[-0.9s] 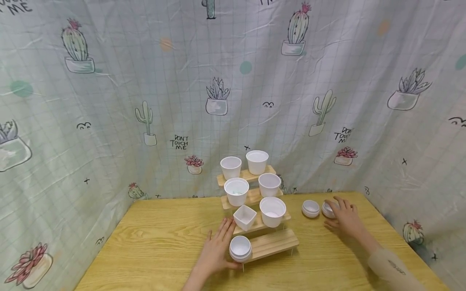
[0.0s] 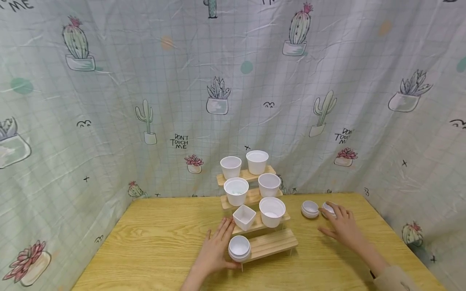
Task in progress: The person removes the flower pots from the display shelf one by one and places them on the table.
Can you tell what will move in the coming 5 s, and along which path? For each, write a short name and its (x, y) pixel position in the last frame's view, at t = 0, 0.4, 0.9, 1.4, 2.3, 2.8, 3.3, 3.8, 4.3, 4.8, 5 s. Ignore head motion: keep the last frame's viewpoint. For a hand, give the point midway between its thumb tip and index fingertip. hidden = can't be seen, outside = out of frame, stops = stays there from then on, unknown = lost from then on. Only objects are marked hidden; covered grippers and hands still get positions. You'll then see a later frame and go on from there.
right hand: (318, 219) (309, 227) (299, 237) (293, 245) (280, 254) (271, 256) (263, 255) (252, 256) (243, 257) (237, 258) (235, 259)

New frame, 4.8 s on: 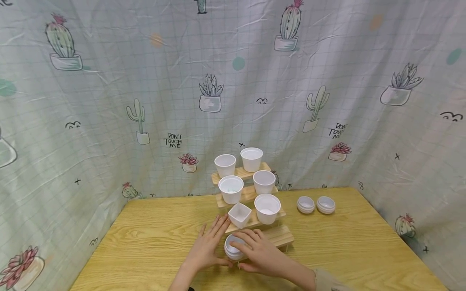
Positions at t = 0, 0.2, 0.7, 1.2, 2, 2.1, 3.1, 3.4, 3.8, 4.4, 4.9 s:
small round white ribbed pot: (235, 247) (235, 247) (235, 246) (234, 247) (236, 248) (237, 247) (245, 251) (250, 250) (260, 250) (275, 248) (287, 246)
right hand: (232, 257) (231, 257) (228, 259) (226, 258) (228, 258) (228, 258) (236, 260) (241, 259) (250, 258) (265, 255) (277, 250)

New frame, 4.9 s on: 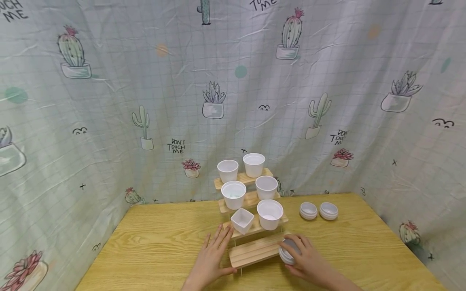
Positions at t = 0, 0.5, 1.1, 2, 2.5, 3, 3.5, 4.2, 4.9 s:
small round white ribbed pot: (290, 251) (298, 249) (312, 245) (339, 231) (351, 225) (357, 220) (354, 214) (350, 213) (348, 212)
right hand: (280, 256) (288, 249) (303, 245) (331, 233) (344, 226) (351, 220) (348, 215) (343, 213) (340, 212)

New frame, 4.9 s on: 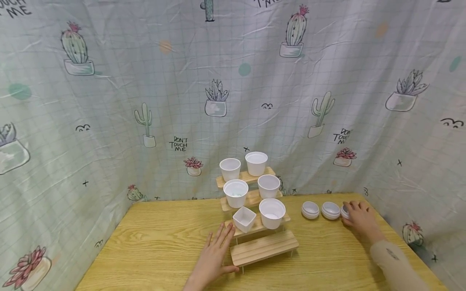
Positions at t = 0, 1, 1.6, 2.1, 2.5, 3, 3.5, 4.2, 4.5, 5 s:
right hand: (343, 211) (344, 210) (346, 212) (346, 212) (341, 211) (333, 213) (318, 219) (304, 227) (298, 228) (288, 227)

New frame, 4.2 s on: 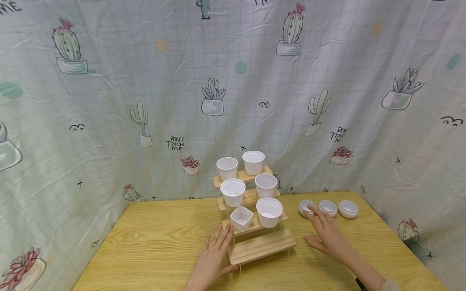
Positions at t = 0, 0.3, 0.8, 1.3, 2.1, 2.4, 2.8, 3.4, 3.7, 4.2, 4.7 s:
right hand: (301, 225) (295, 227) (285, 225) (278, 221) (270, 219) (265, 218) (261, 217) (257, 216) stops

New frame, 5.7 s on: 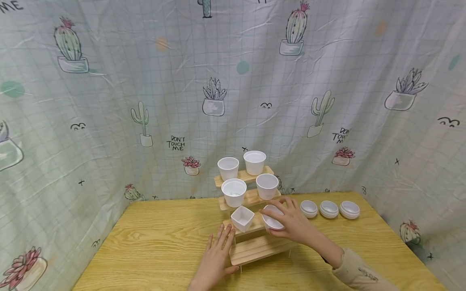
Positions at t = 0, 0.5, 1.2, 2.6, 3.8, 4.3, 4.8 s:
wide-rimmed round white pot: (275, 217) (276, 219) (282, 224) (304, 233) (320, 231) (320, 227) (318, 223)
right hand: (261, 222) (264, 224) (269, 228) (292, 233) (306, 231) (307, 227) (305, 224)

